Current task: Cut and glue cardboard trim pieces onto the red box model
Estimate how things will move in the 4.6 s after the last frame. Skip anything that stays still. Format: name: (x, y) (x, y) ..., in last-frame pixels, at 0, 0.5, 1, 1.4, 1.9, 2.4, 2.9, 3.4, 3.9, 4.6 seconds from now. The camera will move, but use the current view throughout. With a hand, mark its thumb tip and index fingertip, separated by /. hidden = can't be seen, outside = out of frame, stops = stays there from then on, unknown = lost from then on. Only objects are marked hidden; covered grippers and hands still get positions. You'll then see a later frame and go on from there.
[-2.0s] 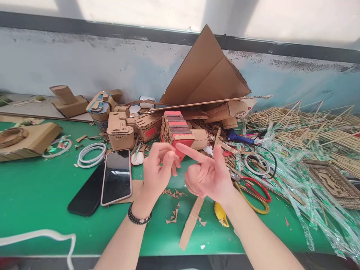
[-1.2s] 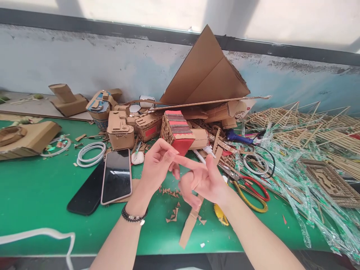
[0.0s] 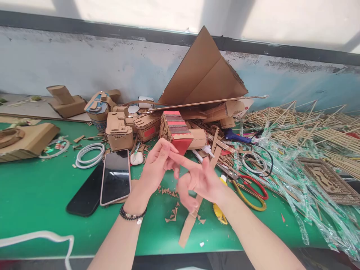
left hand: (171, 144)/(174, 154) (175, 147)/(179, 150) (167, 141)/(177, 150) (172, 145)/(171, 156) (159, 139)/(154, 137) (157, 139)/(155, 138) (154, 141)/(145, 136) (151, 140)/(151, 137) (167, 155)/(169, 142) (181, 161)/(185, 146)
right hand: (203, 154)/(165, 153) (207, 147)/(169, 149) (206, 145)/(167, 152) (195, 156)/(161, 154) (209, 154)/(198, 165) (211, 139)/(209, 143) (199, 157)/(200, 156) (197, 155)/(200, 157) (194, 155)/(194, 153) (193, 156)/(190, 154)

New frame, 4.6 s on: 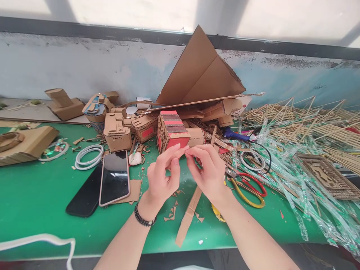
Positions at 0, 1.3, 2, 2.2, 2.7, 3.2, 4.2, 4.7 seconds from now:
left hand: (177, 160)/(180, 145) (176, 158)/(179, 147) (170, 150)/(171, 141) (173, 149)/(173, 142) (173, 149)/(174, 140) (179, 151)/(180, 145) (163, 146)/(172, 157) (162, 147)/(175, 161)
right hand: (189, 155)/(186, 153) (193, 150)/(192, 152) (186, 154)/(189, 148) (193, 151)/(193, 153) (191, 152)/(189, 149) (195, 152)/(194, 154) (209, 137)/(210, 147) (201, 163)/(205, 162)

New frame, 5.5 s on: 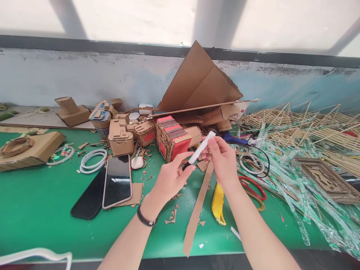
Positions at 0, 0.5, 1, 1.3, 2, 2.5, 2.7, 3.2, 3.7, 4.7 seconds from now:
white marker pen: (202, 147) (207, 152) (257, 141) (213, 138) (209, 145) (222, 143) (236, 145) (204, 119) (194, 117) (193, 118)
black marker cap: (186, 165) (184, 165) (186, 165) (188, 165) (186, 163) (209, 154) (267, 164) (240, 127) (217, 95) (215, 94)
left hand: (193, 166)/(193, 154) (193, 167)/(191, 162) (203, 175)/(198, 183) (196, 167)/(197, 163) (192, 164)/(197, 162) (182, 169)/(183, 153) (174, 150)/(163, 136) (171, 152)/(172, 144) (169, 153)/(177, 144) (169, 153)/(177, 145)
right hand: (210, 138)/(207, 139) (206, 148)/(197, 150) (264, 131)/(245, 137) (213, 148)/(212, 130) (206, 151)/(200, 150) (222, 144)/(223, 131) (221, 140)/(223, 129) (189, 112)/(190, 116) (179, 111)/(186, 129) (180, 115)/(186, 130)

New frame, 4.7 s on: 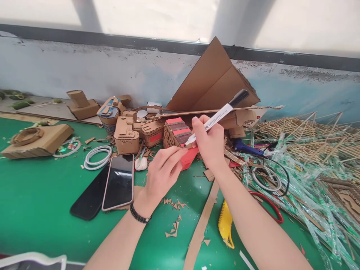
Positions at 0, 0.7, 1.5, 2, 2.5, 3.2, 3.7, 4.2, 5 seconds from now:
white marker pen: (210, 124) (210, 124) (211, 123) (212, 123) (215, 122) (219, 120) (213, 121) stops
black marker cap: (239, 98) (239, 99) (241, 99) (242, 99) (243, 97) (253, 94) (241, 95) (243, 95) (244, 95)

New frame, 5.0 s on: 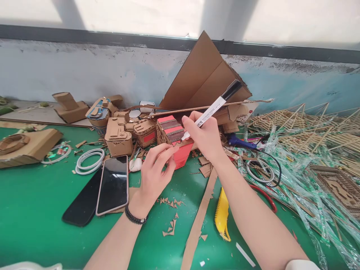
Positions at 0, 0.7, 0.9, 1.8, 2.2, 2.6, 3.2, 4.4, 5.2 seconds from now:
right hand: (183, 119)/(191, 133) (184, 119)/(193, 132) (184, 119)/(193, 132) (187, 119)/(195, 131) (187, 119)/(195, 131) (187, 119)/(195, 131) (189, 117)/(195, 130) (191, 118)/(198, 130) (191, 116)/(197, 129)

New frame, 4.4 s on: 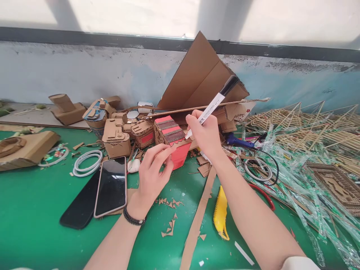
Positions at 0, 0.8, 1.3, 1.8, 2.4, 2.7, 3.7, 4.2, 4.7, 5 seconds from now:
white marker pen: (206, 113) (206, 114) (207, 113) (208, 113) (209, 112) (212, 111) (209, 112) (209, 112) (209, 111) (218, 110)
black marker cap: (229, 86) (228, 86) (232, 86) (232, 85) (232, 84) (237, 82) (232, 84) (231, 85) (231, 85) (256, 86)
right hand: (188, 118)/(195, 130) (188, 117)/(195, 129) (189, 115)/(197, 128) (189, 116)/(198, 127) (190, 116)/(198, 127) (193, 115)/(201, 127) (191, 115)/(199, 127) (191, 114)/(200, 126) (191, 112)/(200, 125) (195, 106)/(197, 123)

